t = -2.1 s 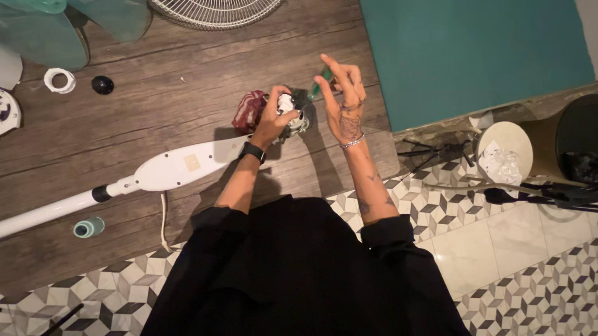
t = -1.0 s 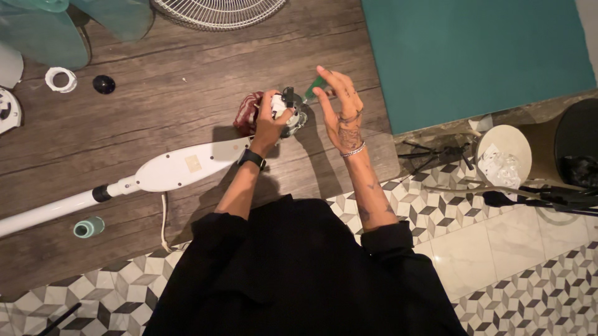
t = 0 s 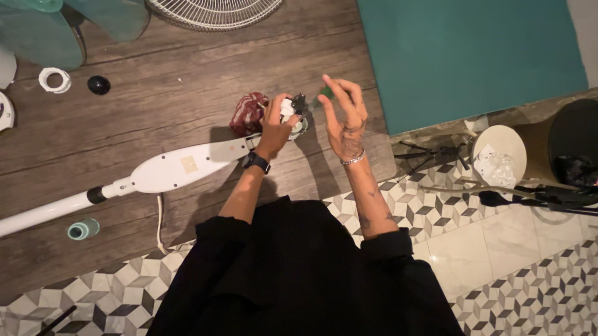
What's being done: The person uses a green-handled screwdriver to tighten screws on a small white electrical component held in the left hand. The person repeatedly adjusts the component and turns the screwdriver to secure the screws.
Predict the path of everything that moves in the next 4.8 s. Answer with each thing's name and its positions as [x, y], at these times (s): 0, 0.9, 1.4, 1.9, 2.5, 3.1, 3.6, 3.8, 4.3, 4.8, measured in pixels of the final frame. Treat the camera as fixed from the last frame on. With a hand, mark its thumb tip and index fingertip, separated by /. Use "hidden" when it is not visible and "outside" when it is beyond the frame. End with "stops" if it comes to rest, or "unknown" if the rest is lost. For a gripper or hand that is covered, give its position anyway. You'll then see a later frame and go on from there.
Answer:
green-handled screwdriver: [323, 95] [320, 99] [320, 96] [322, 105] [322, 111] [324, 108] [325, 123] [346, 123] [330, 145] [317, 150]
white fan motor assembly: [293, 115] [291, 117] [294, 120] [295, 121] [294, 122] [296, 122] [297, 127] [297, 131] [297, 140] [300, 140]
left hand: [299, 117]/[290, 98] [289, 114]/[282, 97] [292, 117]/[293, 100] [293, 118]/[294, 101] [292, 121]/[294, 103] [293, 121]/[295, 103] [297, 127]/[297, 108] [296, 136]/[298, 113] [296, 147]/[287, 116] [299, 150]/[293, 122]
right hand: [322, 97]/[326, 76] [313, 99]/[320, 74] [314, 95]/[321, 72] [317, 107]/[326, 85] [320, 111]/[327, 87] [320, 112]/[328, 87] [318, 125]/[336, 108] [342, 116]/[369, 103] [305, 157]/[313, 126] [294, 156]/[304, 124]

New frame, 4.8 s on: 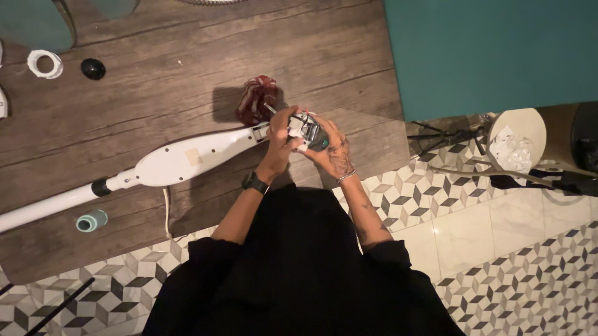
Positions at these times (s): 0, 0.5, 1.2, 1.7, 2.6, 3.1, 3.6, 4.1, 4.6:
green-handled screwdriver: [323, 144] [323, 149] [326, 153] [324, 156] [326, 151] [342, 141] [359, 130] [353, 104] [336, 112]
white fan motor assembly: [304, 130] [302, 135] [303, 140] [299, 144] [300, 137] [305, 137] [298, 130] [298, 135] [300, 136]
left hand: [303, 140]/[297, 107] [295, 148]/[297, 123] [293, 150]/[296, 129] [286, 152]/[290, 132] [289, 146]/[288, 127] [299, 146]/[297, 125] [291, 141]/[287, 121] [296, 146]/[290, 127] [297, 147]/[291, 127]
right hand: [298, 149]/[309, 113] [300, 150]/[312, 121] [298, 152]/[312, 127] [296, 157]/[310, 130] [293, 154]/[311, 124] [294, 156]/[312, 122] [356, 134]/[359, 99] [364, 96]/[389, 82] [334, 110]/[353, 92]

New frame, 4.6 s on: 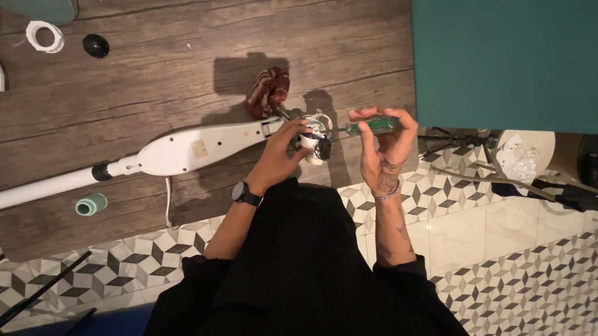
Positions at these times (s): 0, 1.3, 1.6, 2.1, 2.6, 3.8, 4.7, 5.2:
green-handled screwdriver: [363, 127] [358, 135] [349, 136] [339, 150] [338, 143] stops
right hand: [361, 124]/[385, 109] [345, 133]/[372, 122] [355, 145]/[367, 126] [334, 153]/[347, 139] [344, 149]/[348, 131] [352, 147]/[355, 129] [335, 142]/[346, 129] [333, 143]/[347, 128]

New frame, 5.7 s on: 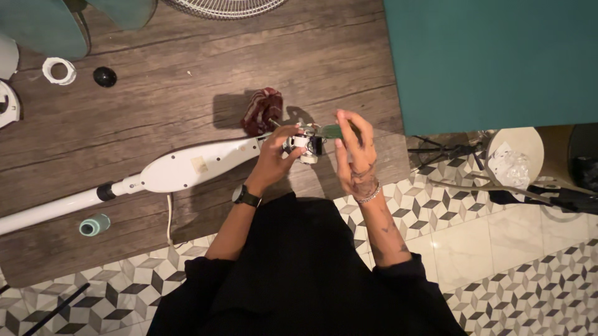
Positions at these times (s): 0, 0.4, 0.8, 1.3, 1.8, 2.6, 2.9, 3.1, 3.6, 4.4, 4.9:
green-handled screwdriver: [328, 132] [327, 137] [331, 133] [331, 134] [330, 137] [380, 127] [347, 149] [334, 156] [332, 156] [346, 151] [346, 142]
white fan motor assembly: [306, 145] [305, 145] [307, 144] [309, 147] [307, 146] [308, 145] [308, 144] [311, 146] [316, 143] [332, 135] [332, 127]
left hand: [305, 150]/[302, 134] [306, 152]/[302, 133] [307, 153]/[303, 134] [309, 155]/[305, 135] [309, 153]/[305, 134] [308, 154]/[304, 135] [307, 151]/[306, 132] [312, 150]/[309, 131] [308, 142]/[308, 124] [316, 135]/[320, 117] [316, 133]/[323, 113]
right hand: [340, 143]/[342, 121] [336, 145]/[336, 126] [340, 144]/[343, 121] [335, 143]/[338, 126] [333, 142]/[339, 127] [404, 131]/[415, 111] [327, 156]/[336, 122] [311, 171]/[322, 128] [307, 163]/[321, 122] [323, 152]/[338, 116] [328, 143]/[339, 114]

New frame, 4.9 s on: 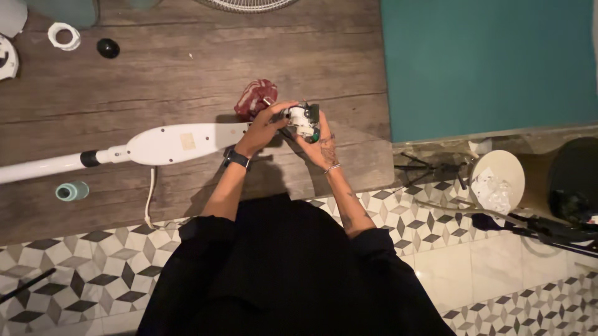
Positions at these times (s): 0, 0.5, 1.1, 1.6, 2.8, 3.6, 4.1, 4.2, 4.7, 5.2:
green-handled screwdriver: [314, 137] [307, 137] [294, 129] [293, 129] [302, 127] [292, 123] [273, 108] stops
white fan motor assembly: [303, 121] [294, 123] [284, 115] [281, 113] stops
left hand: [287, 124]/[296, 108] [290, 115]/[295, 107] [276, 108]/[282, 102] [272, 108]/[281, 102] [278, 115]/[280, 100] stops
right hand: [297, 135]/[310, 110] [287, 138]/[302, 112] [273, 125]/[292, 101] [276, 124]/[293, 105] [319, 119]/[332, 119] [297, 119]/[311, 118] [282, 117]/[280, 90] [277, 112]/[276, 85] [266, 108]/[270, 86] [274, 115]/[275, 89]

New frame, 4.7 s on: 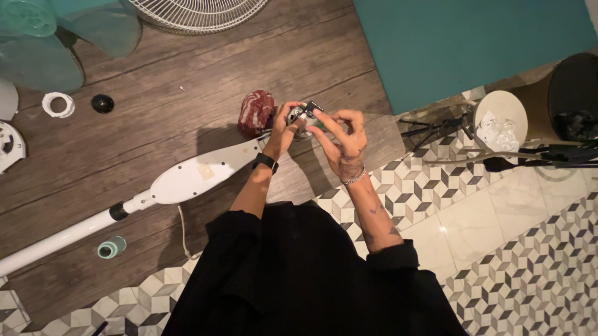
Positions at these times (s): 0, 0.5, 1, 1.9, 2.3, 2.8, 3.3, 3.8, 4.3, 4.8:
green-handled screwdriver: [317, 124] [320, 122] [313, 123] [315, 132] [320, 134] [321, 132] [324, 128] [320, 126] [331, 127] [368, 140]
right hand: [312, 127]/[317, 107] [321, 131]/[322, 109] [313, 128]/[313, 109] [310, 134]/[316, 114] [318, 137]/[325, 119] [323, 137]/[327, 119] [333, 138]/[333, 117] [323, 132]/[325, 115] [335, 127]/[345, 108] [384, 139]/[401, 125]

